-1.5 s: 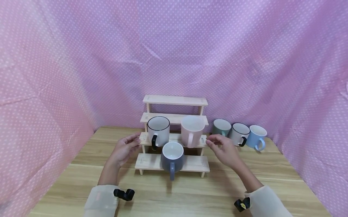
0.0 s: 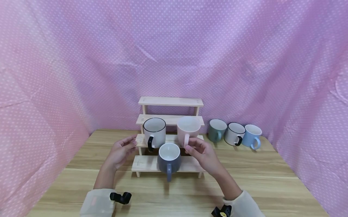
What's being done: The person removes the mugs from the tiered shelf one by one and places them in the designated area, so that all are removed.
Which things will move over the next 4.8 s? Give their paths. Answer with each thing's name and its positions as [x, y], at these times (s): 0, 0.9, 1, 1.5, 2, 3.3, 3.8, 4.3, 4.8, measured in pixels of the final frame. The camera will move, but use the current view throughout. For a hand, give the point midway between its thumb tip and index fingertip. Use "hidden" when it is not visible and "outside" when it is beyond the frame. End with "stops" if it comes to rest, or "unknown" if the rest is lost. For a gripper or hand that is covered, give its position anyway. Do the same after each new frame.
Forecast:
pink mug: [189, 131] [193, 133] [193, 133] [198, 132] [211, 126] [247, 131] [256, 138] [257, 149] [264, 154]
right hand: [184, 147] [200, 140] [203, 139] [212, 138] [226, 134] [260, 138] [270, 147] [273, 156] [279, 163]

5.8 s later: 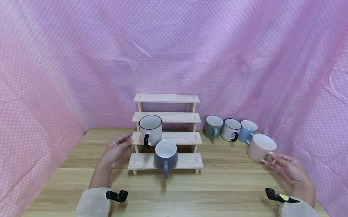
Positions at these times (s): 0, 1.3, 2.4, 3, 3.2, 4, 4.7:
right hand: [273, 159] [280, 154] [224, 141] [195, 146] [184, 146] [152, 147] [143, 148]

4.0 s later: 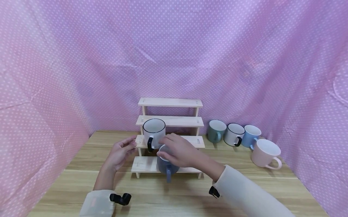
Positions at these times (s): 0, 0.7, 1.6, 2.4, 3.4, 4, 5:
white mug with black rim and handle: [154, 133] [154, 132] [152, 133] [147, 132] [157, 121] [177, 115] [218, 118]
right hand: [156, 150] [147, 151] [147, 146] [148, 139] [160, 130] [181, 125] [222, 128]

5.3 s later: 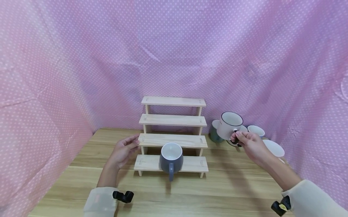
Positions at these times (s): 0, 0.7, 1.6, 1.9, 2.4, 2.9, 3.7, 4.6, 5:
white mug with black rim and handle: [229, 125] [240, 147] [245, 152] stops
right hand: [233, 136] [242, 156] [249, 163] [250, 163] [252, 163] [243, 153] [192, 167] [170, 182] [169, 181]

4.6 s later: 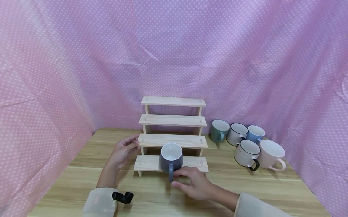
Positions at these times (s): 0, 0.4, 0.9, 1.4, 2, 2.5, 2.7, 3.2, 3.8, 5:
dark gray mug: [171, 158] [171, 158] [171, 158] [170, 158] [169, 159] [173, 160] [178, 159] [194, 156] [212, 150] [226, 153]
right hand: [170, 183] [169, 182] [167, 181] [166, 181] [174, 174] [184, 167] [192, 164] [210, 161] [231, 156] [238, 158]

